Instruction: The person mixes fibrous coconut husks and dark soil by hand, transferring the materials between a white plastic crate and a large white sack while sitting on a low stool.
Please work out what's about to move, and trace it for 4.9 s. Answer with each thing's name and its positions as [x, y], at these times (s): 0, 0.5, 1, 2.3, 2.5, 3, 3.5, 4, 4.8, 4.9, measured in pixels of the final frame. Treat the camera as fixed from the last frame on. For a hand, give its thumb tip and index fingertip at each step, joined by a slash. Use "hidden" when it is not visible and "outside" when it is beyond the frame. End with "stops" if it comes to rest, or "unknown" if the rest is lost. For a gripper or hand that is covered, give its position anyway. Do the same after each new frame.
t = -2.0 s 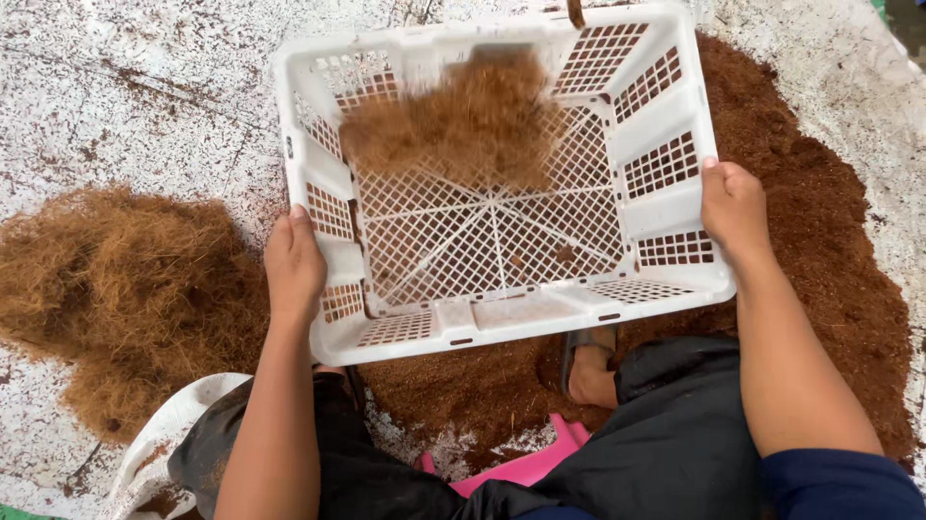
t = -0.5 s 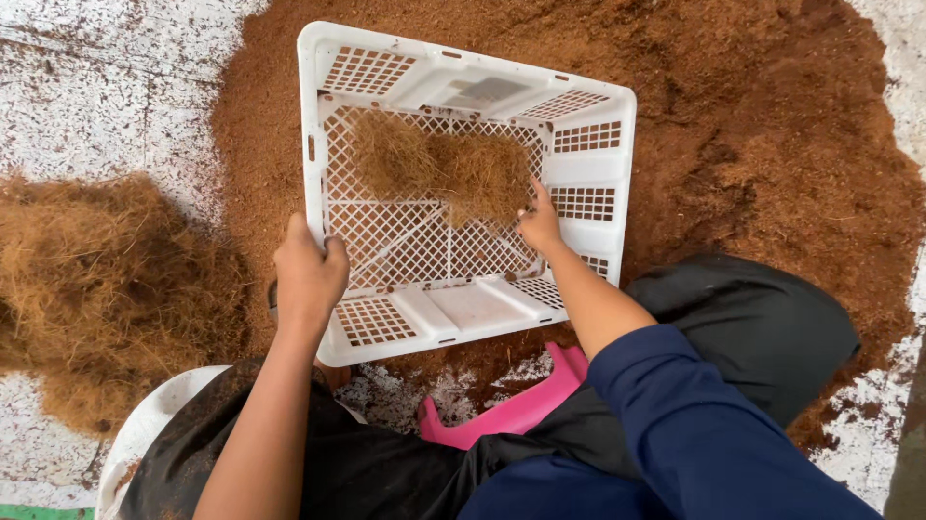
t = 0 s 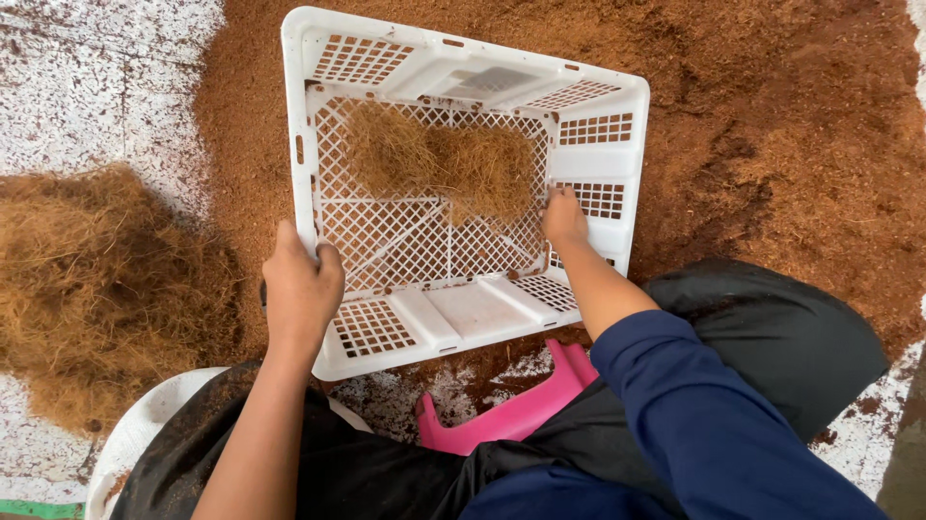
white plastic crate: [451, 196] [448, 194] [448, 198] [405, 166] [424, 128] [435, 138] [440, 156] [506, 238] [518, 235] [520, 229]
small elongated clump of coconut fiber: [441, 160] [441, 160] [441, 160] [339, 104] [335, 65] [395, 58] [434, 228] [496, 315] stops
left hand: [325, 252]/[314, 244] [326, 246]/[317, 244] [332, 235]/[319, 229] [191, 265]/[181, 252] [192, 249]/[195, 268] [219, 239]/[214, 234] [229, 294]/[224, 291] [364, 304]/[353, 298] [370, 300]/[361, 290] [371, 296]/[361, 286]
right hand: [542, 209]/[553, 193] [546, 227]/[552, 235] [404, 200]/[400, 202] [689, 105]/[690, 111] [749, 80]/[744, 101] [711, 87]/[717, 100] [762, 121]/[756, 138] [683, 199]/[703, 155] [629, 200]/[633, 187] [627, 174]/[624, 165]

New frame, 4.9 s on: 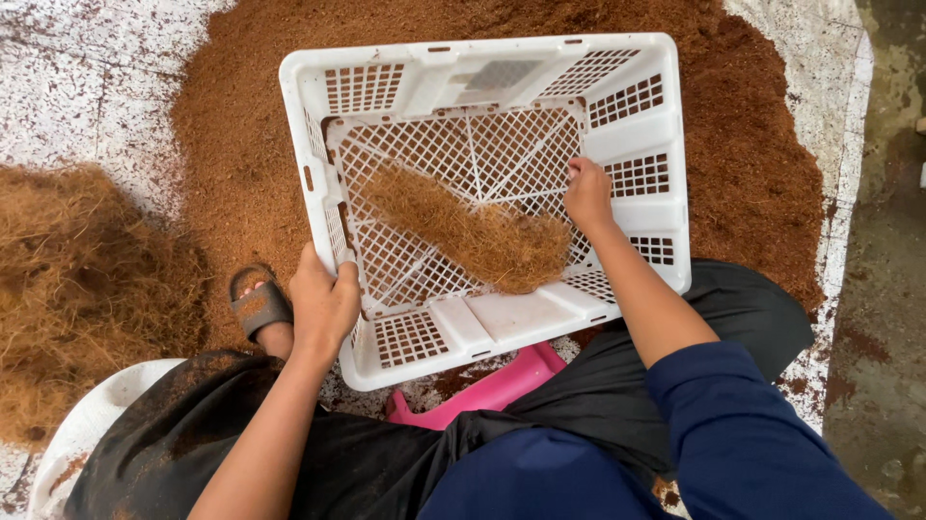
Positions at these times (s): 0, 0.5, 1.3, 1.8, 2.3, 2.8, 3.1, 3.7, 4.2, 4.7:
white plastic crate: [480, 202] [477, 196] [476, 197] [479, 195] [485, 189] [477, 190] [478, 190] [464, 183] [429, 187] [421, 198]
small elongated clump of coconut fiber: [467, 228] [467, 228] [467, 228] [467, 228] [467, 228] [467, 228] [427, 225] [262, 230] outside hidden
left hand: [347, 261]/[337, 257] [338, 256]/[335, 254] [344, 256]/[333, 252] [343, 256]/[333, 246] [346, 259]/[339, 250] [340, 256]/[333, 252] [341, 254]/[335, 249] [324, 253]/[319, 247] [306, 262]/[304, 255] [310, 266]/[296, 271]
right hand: [573, 173]/[570, 167] [536, 77]/[554, 113] [526, 96]/[531, 133] [504, 138]/[503, 121] [441, 146]/[440, 128] [473, 146]/[493, 148] [496, 189]/[526, 204] [385, 197]/[357, 182] [39, 215]/[3, 147] [275, 146]/[273, 133]

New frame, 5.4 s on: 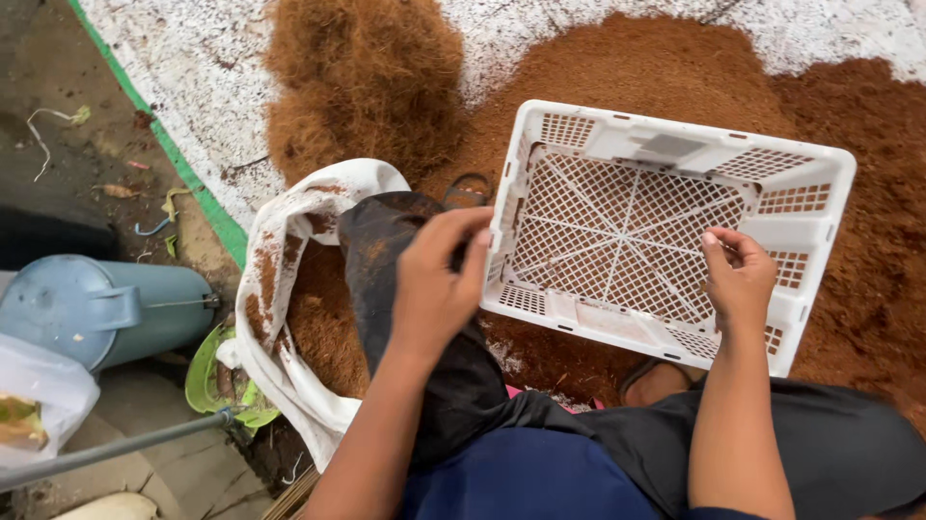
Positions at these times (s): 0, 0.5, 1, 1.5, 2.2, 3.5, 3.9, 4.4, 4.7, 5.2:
large white sack: [311, 311] [342, 314] [321, 302] [327, 297] [342, 306] [314, 315] [337, 306] [253, 278] [130, 281] [149, 251]
left hand: [483, 235]/[498, 216] [314, 339]/[269, 316] [241, 310]/[200, 269] [261, 310]/[225, 277] [311, 319]/[275, 326] [198, 277]/[203, 273] [294, 404]/[296, 419] [90, 354]/[104, 343] outside outside
right hand: [710, 240]/[715, 232] [435, 301]/[428, 289] [339, 364]/[335, 335] [348, 273]/[363, 241] [344, 300]/[316, 279] [284, 281]/[284, 261] [333, 194]/[314, 184] [296, 66]/[292, 88] [264, 37]/[255, 43] [315, 27]/outside

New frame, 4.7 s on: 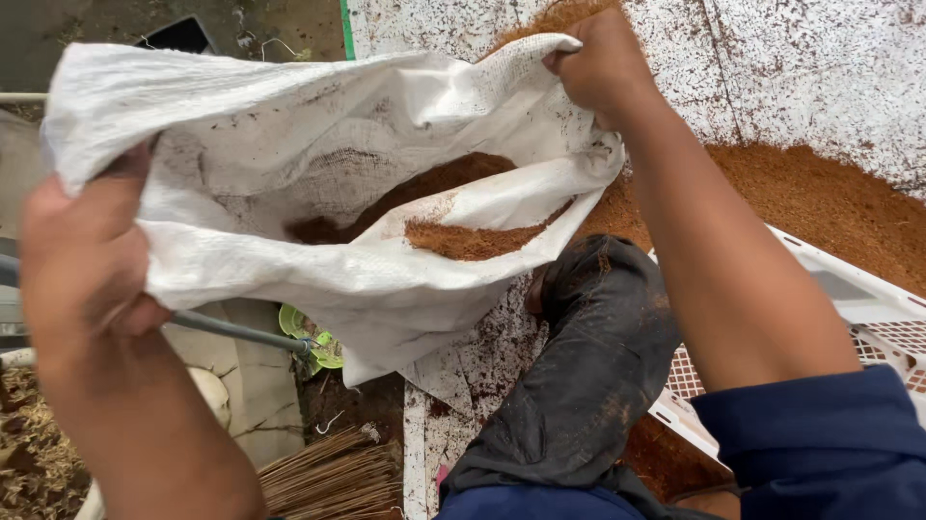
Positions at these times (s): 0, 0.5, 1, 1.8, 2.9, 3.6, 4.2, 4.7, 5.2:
large white sack: [369, 209] [395, 192] [411, 200] [438, 179] [439, 251] [451, 241] [446, 257] [447, 249] [447, 260]
left hand: [149, 128]/[157, 170] [174, 153]/[174, 155] [257, 174]/[210, 138] [263, 82]/[211, 55] [406, 221]/[470, 153] [372, 129]/[389, 127] [405, 299]/[421, 221] [356, 218]/[354, 190] [452, 322]/[451, 312]
right hand: [553, 62]/[544, 64] [608, 70]/[629, 17] [556, 249]/[558, 250] [627, 93]/[634, 106] [573, 159]/[555, 153] [508, 211]/[483, 172] [548, 195]/[549, 190] [570, 178]/[574, 172] [558, 186]/[571, 181]

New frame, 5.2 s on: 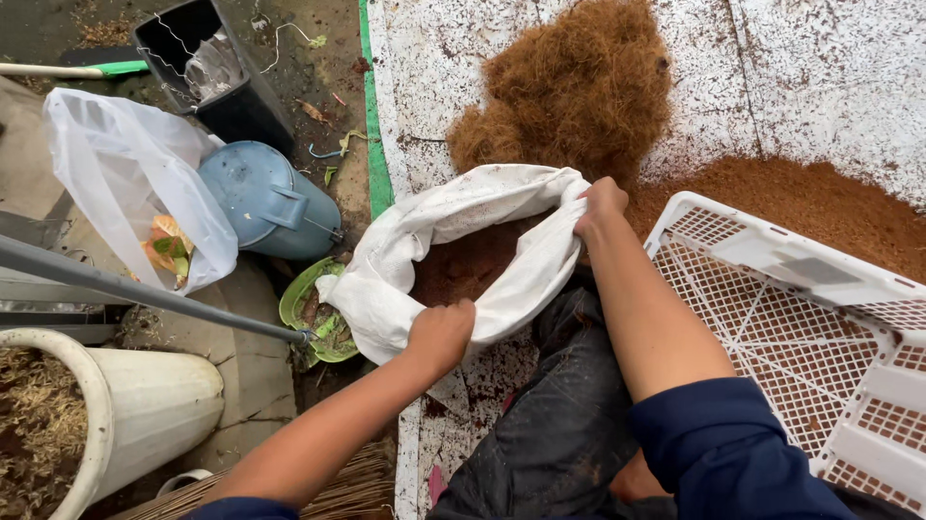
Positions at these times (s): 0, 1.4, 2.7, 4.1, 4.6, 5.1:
large bundle of coconut fiber and soil: hidden hidden hidden [489, 249] [506, 270] [498, 293]
left hand: [461, 329]/[461, 318] [421, 358]/[463, 318] [371, 215]/[339, 199] [455, 226]/[438, 246] [534, 234]/[510, 190] [491, 280]/[486, 285]
right hand: [579, 198]/[593, 194] [520, 293]/[507, 272] [465, 405]/[469, 372] [496, 254]/[518, 226] [481, 280]/[481, 284] [488, 210]/[523, 198]

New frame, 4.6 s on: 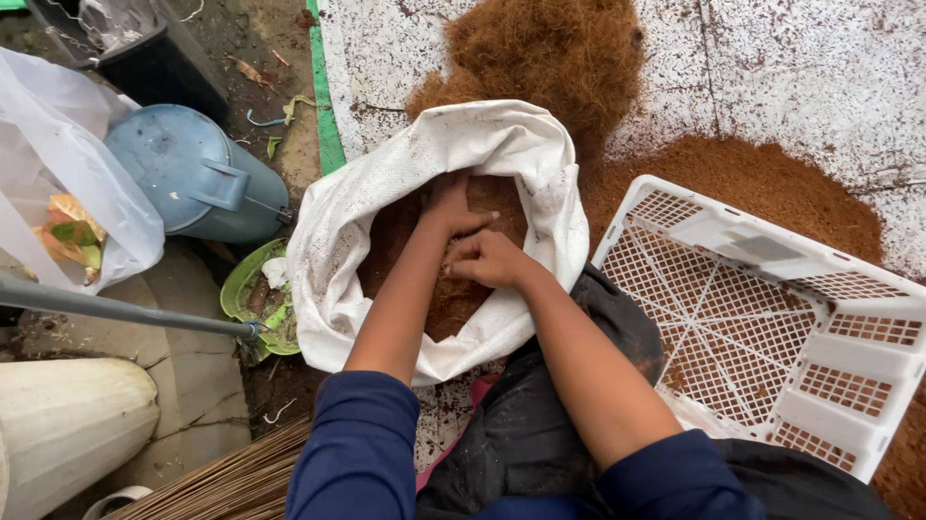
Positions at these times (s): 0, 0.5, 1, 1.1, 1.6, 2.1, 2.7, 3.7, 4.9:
large bundle of coconut fiber and soil: [470, 253] [462, 277] [452, 273] [455, 273] [461, 255] [452, 272] [473, 252] [445, 275] [446, 271]
left hand: [498, 214]/[471, 165] [454, 263]/[448, 268] [470, 327]/[400, 256] [466, 333]/[410, 245] [473, 301]/[428, 229] [474, 325]/[421, 240] [478, 244]/[474, 180] [452, 296]/[441, 237] [477, 289]/[421, 257]
right hand: [445, 266]/[444, 269] [450, 189]/[486, 174] [465, 232]/[483, 216] [462, 232]/[481, 215] [489, 194]/[507, 190] [462, 239]/[466, 211] [471, 217]/[522, 211] [453, 292]/[452, 261] [396, 256]/[438, 222]

